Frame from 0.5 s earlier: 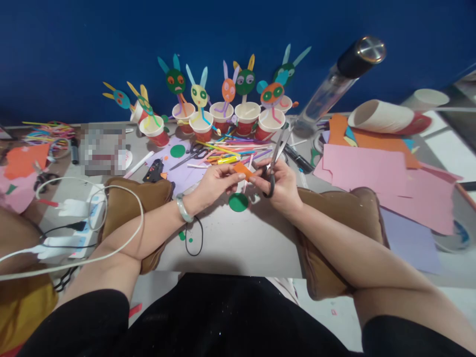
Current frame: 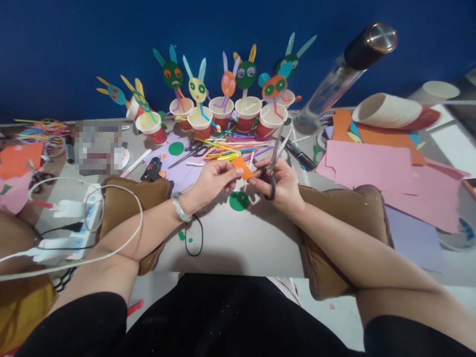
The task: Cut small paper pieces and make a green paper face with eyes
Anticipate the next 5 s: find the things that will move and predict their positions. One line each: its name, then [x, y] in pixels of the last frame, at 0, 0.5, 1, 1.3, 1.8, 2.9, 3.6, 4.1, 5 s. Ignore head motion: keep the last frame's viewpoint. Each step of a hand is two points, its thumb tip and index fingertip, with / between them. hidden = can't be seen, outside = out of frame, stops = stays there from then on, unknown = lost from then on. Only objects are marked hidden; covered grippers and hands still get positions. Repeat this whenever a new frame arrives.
left hand: [250, 168]/[234, 179] [253, 176]/[239, 180] [244, 165]/[236, 174] [247, 166]/[234, 177] [249, 167]/[235, 181] [251, 174]/[242, 185] [254, 177]/[239, 183] [248, 170]/[236, 172] [247, 162]/[240, 177]

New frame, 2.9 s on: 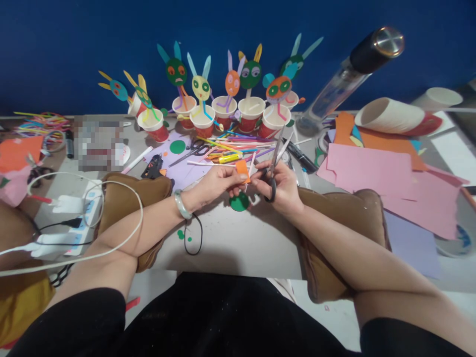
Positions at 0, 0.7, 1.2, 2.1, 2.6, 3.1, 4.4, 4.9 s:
black-handled scissors: [272, 170] [270, 171] [266, 173] [269, 170] [264, 172] [246, 182] stops
small orange paper strip: [242, 171] [243, 172] [243, 176] [244, 173] [240, 168] [236, 160] stops
left hand: [252, 175]/[243, 185] [255, 178]/[241, 183] [250, 171]/[238, 173] [249, 162]/[242, 178] [247, 171]/[234, 178] [242, 162]/[232, 169] stops
right hand: [251, 180]/[257, 168] [246, 184]/[255, 169] [243, 190]/[254, 171] [245, 184]/[255, 169] [245, 183]/[252, 172] [237, 194]/[237, 185] [234, 195]/[238, 191] [233, 194]/[239, 191]

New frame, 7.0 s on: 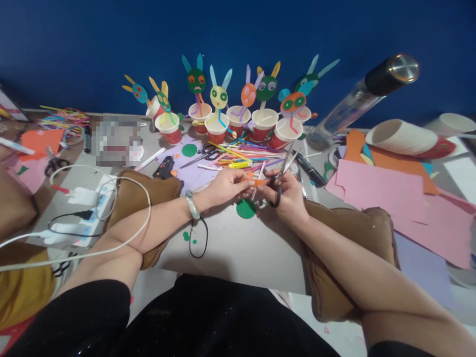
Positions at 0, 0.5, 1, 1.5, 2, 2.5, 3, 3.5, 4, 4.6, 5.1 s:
black-handled scissors: [280, 178] [276, 178] [278, 176] [276, 177] [276, 179] [256, 190] [258, 189] [257, 188] [257, 189] [273, 181] [265, 184]
small orange paper strip: [257, 183] [253, 182] [255, 181] [253, 183] [250, 171] stops
left hand: [260, 183]/[249, 189] [254, 189]/[246, 194] [246, 185]/[241, 189] [260, 187]/[253, 187] [252, 175]/[245, 179] [248, 174]/[243, 178] [248, 175]/[243, 180] [248, 176]/[243, 181] [247, 175]/[243, 180] [247, 174]/[244, 178] [247, 171]/[244, 176]
right hand: [255, 186]/[268, 175] [250, 191]/[264, 177] [253, 188]/[267, 175] [252, 189]/[266, 177] [257, 187]/[262, 178] [242, 201]/[247, 193] [244, 198]/[249, 193] [243, 198]/[248, 194] [244, 197]/[250, 195] [265, 184]/[261, 185] [251, 190]/[254, 186]

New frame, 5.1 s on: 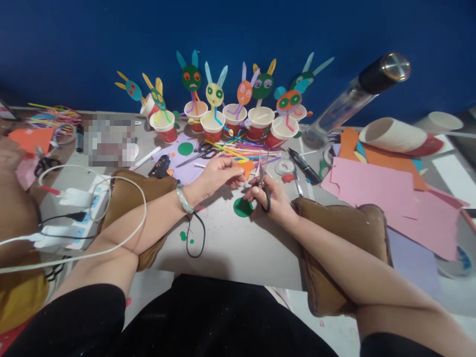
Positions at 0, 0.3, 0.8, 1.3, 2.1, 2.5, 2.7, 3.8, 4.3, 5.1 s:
black-handled scissors: [262, 182] [256, 185] [255, 187] [255, 186] [277, 180] [274, 177] [267, 180] [277, 173] [271, 178] [271, 176]
small orange paper strip: [245, 169] [244, 170] [244, 170] [244, 170] [246, 171] [249, 182] [244, 189] [251, 179] [248, 183] [249, 184]
left hand: [244, 170]/[241, 175] [245, 170]/[242, 175] [245, 172]/[241, 176] [245, 172]/[241, 177] [242, 169]/[244, 175] [254, 186]/[247, 190] [252, 176]/[246, 182] [241, 165]/[241, 164] [249, 187]/[245, 188] [243, 187]/[251, 189]
right hand: [247, 188]/[251, 184] [242, 195]/[248, 189] [242, 196]/[248, 190] [240, 195]/[247, 191] [259, 184]/[260, 175] [250, 185]/[263, 173] [247, 194]/[256, 178] [255, 183]/[263, 171] [247, 191]/[261, 177] [250, 184]/[258, 177]

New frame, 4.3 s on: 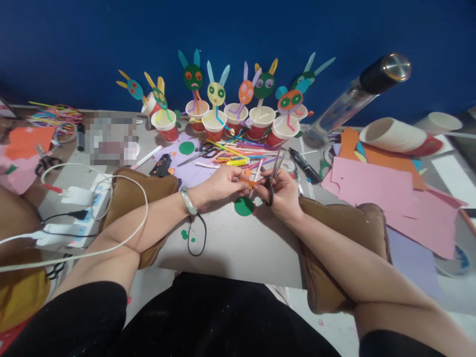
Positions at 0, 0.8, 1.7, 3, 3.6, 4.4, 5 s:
small orange paper strip: [249, 182] [250, 183] [249, 184] [252, 189] [254, 186] [253, 184] [251, 194]
left hand: [250, 186]/[246, 187] [244, 186]/[252, 188] [250, 183]/[246, 187] [254, 196]/[249, 195] [254, 190]/[249, 191] [255, 189]/[250, 189] [256, 200]/[248, 202]

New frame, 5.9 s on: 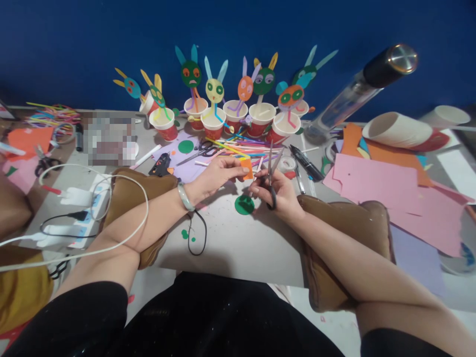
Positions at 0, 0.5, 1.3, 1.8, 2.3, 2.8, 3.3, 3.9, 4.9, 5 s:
black-handled scissors: [269, 178] [266, 183] [273, 178] [276, 177] [278, 177] [280, 171] [276, 173] [274, 173] [269, 174] [269, 175]
small orange paper strip: [246, 170] [240, 160] [251, 184] [252, 184] [251, 183] [255, 183] [251, 181] [251, 184] [252, 194] [252, 195]
left hand: [252, 169]/[243, 174] [246, 160]/[239, 161] [250, 183]/[248, 180] [247, 180]/[251, 177] [248, 181]/[252, 178] [247, 179]/[251, 181] [246, 177]/[253, 177] [256, 178]/[248, 184] [258, 182]/[247, 190] [257, 182]/[246, 190]
right hand: [251, 188]/[257, 177] [253, 193]/[252, 181] [251, 188]/[263, 173] [254, 187]/[265, 172] [254, 184]/[267, 172] [258, 180]/[267, 169] [254, 185]/[262, 171] [252, 187]/[262, 172] [249, 191]/[255, 177] [249, 192]/[255, 178]

